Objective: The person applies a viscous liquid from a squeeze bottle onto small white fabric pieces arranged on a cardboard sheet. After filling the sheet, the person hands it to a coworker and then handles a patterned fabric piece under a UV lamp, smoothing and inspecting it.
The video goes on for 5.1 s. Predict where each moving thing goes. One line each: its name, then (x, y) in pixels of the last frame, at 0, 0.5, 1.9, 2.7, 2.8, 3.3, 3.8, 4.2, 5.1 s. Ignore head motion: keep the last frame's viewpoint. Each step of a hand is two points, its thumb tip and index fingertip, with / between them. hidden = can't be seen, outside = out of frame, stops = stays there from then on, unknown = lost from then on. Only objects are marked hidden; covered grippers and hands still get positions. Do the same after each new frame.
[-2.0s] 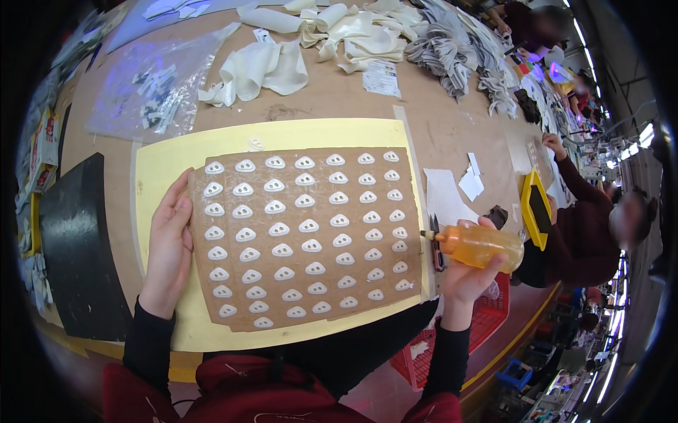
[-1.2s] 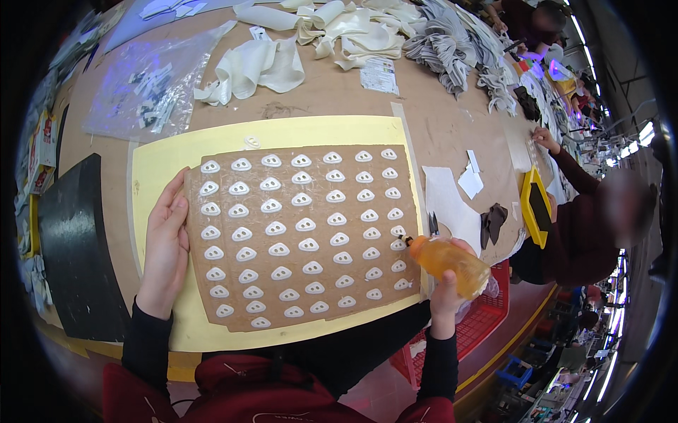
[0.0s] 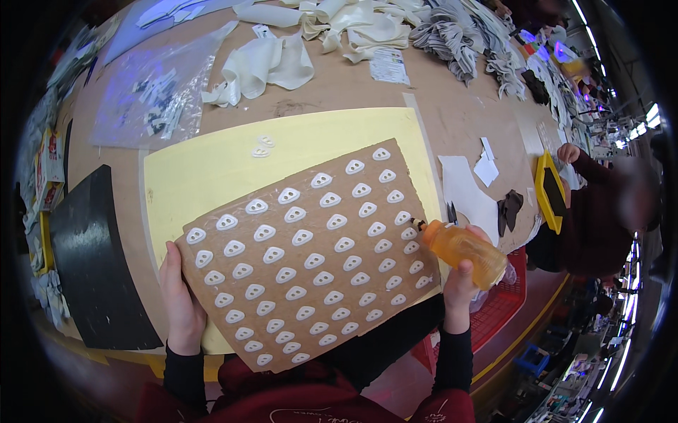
amber squeeze bottle: (463, 252) (460, 252) (468, 202) (451, 199) (451, 199) (443, 214) (464, 194) (461, 195) (461, 220)
right hand: (462, 264)/(472, 227) (457, 266)/(467, 227) (463, 195)/(468, 186) (435, 199)/(442, 191) (433, 199)/(441, 190) (424, 217)/(433, 195) (464, 184)/(459, 181) (452, 192)/(452, 184) (438, 226)/(450, 204)

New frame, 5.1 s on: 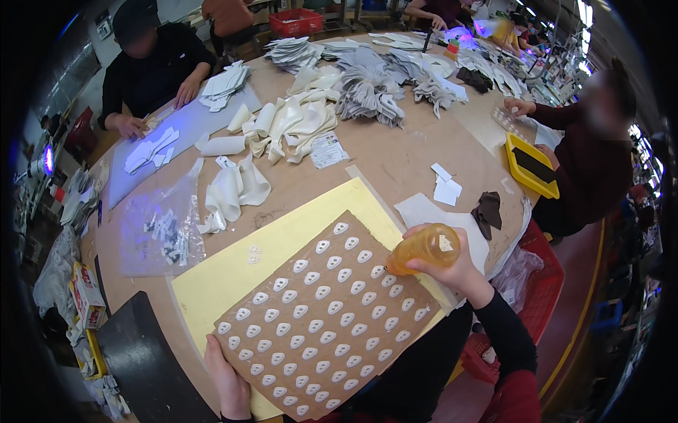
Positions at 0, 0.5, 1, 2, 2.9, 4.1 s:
amber squeeze bottle: (424, 251) (423, 271) (428, 246) (416, 263) (471, 245) (416, 261)
right hand: (404, 266)/(410, 242) (399, 287)/(409, 257) (422, 255)/(424, 228) (395, 275)/(401, 244) (503, 211)/(446, 236) (398, 271)/(402, 241)

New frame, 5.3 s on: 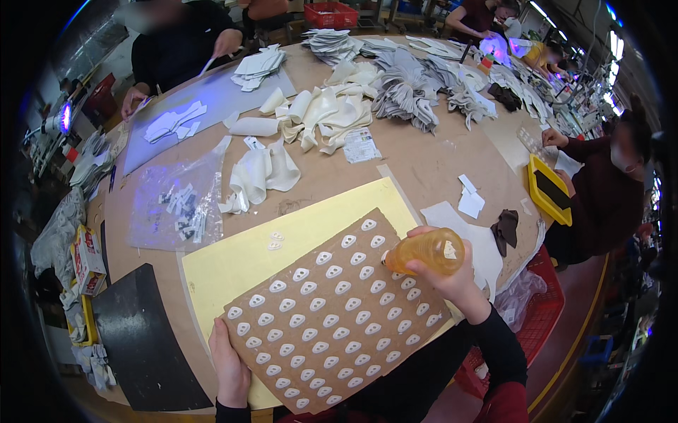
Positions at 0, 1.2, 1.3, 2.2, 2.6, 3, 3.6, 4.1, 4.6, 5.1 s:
amber squeeze bottle: (426, 254) (445, 241) (442, 240) (481, 221) (450, 231) (443, 230) (457, 225) (465, 237) (439, 244) (434, 246)
right hand: (406, 266)/(413, 240) (435, 243)/(440, 226) (431, 244)/(436, 227) (505, 209)/(475, 200) (450, 221)/(445, 214) (440, 223)/(436, 214) (478, 212)/(453, 204) (480, 240)/(461, 217) (430, 256)/(438, 223) (425, 258)/(430, 224)

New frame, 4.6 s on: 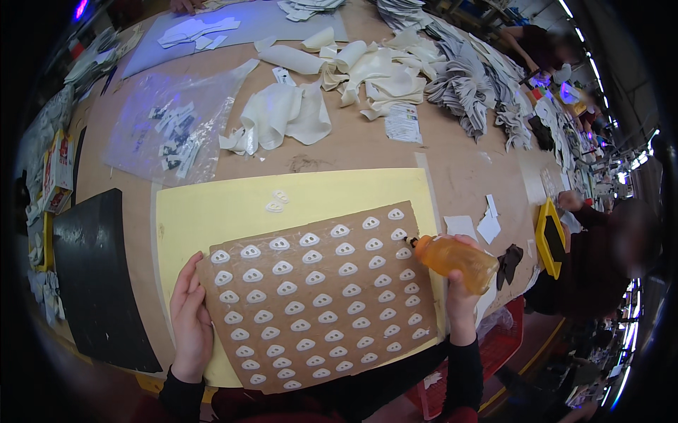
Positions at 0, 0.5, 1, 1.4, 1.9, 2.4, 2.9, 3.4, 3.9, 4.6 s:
amber squeeze bottle: (457, 261) (451, 261) (444, 255) (444, 236) (448, 230) (454, 228) (455, 231) (456, 238) (504, 237) (527, 275)
left hand: (198, 287)/(200, 255) (199, 287)/(201, 255) (200, 287)/(201, 255) (199, 288)/(201, 255) (200, 288)/(202, 255) (200, 287)/(201, 254) (200, 287)/(201, 254) (199, 286)/(201, 254) (199, 286)/(200, 252) (166, 282)/(165, 248)
right hand: (446, 272)/(460, 237) (440, 272)/(452, 235) (428, 266)/(444, 232) (427, 239)/(443, 217) (431, 232)/(444, 212) (440, 228)/(450, 209) (442, 230)/(452, 213) (440, 240)/(454, 219) (523, 224)/(492, 217) (522, 272)/(516, 257)

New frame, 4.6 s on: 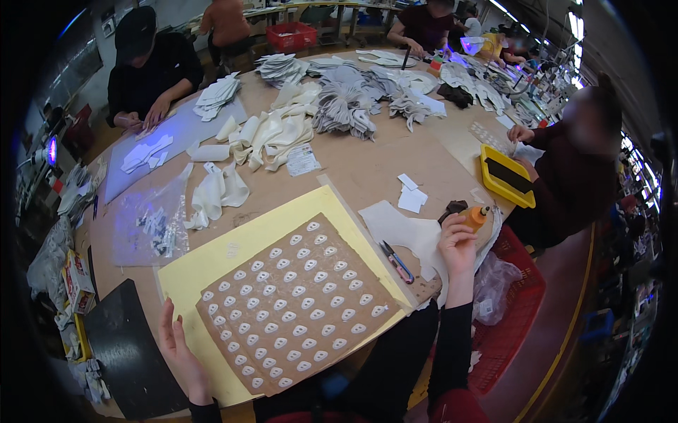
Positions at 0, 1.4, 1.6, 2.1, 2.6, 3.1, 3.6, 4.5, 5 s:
left hand: (173, 323)/(169, 303) (301, 390)/(336, 376) (293, 389)/(325, 386) outside outside (239, 300)/(246, 280) (204, 280)/(205, 272) stops
right hand: (472, 221)/(457, 211) (429, 325)/(429, 330) (422, 321)/(426, 328) (415, 322)/(418, 328) (415, 320)/(418, 326) (435, 313)/(433, 315) (435, 251)/(430, 245) (429, 312)/(434, 308) (421, 302)/(428, 296)

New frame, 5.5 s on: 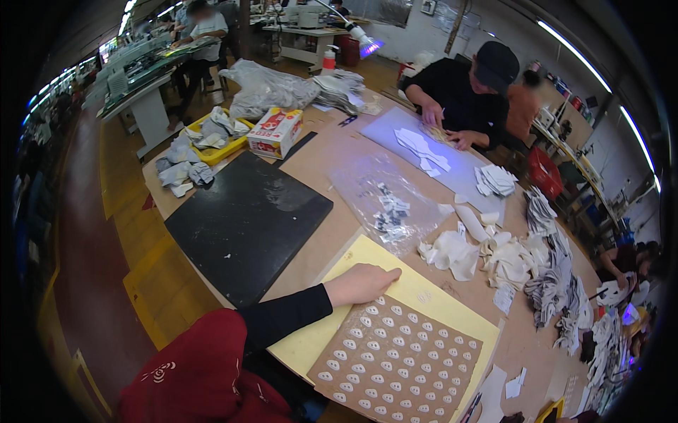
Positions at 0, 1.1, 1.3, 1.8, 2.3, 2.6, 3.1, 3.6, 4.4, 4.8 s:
grey and white fabric shoe upper: hidden hidden hidden hidden hidden hidden hidden outside (329, 114) (362, 110)
left hand: (389, 284)/(391, 278) (380, 280)/(391, 269) (373, 280)/(386, 268) (382, 255)/(393, 250) (397, 241)/(406, 237) (395, 248)/(404, 243) (409, 319)/(427, 317) outside (312, 136)/(314, 133) (337, 118)/(338, 107)
right hand: (440, 407)/(449, 407) outside outside outside unknown

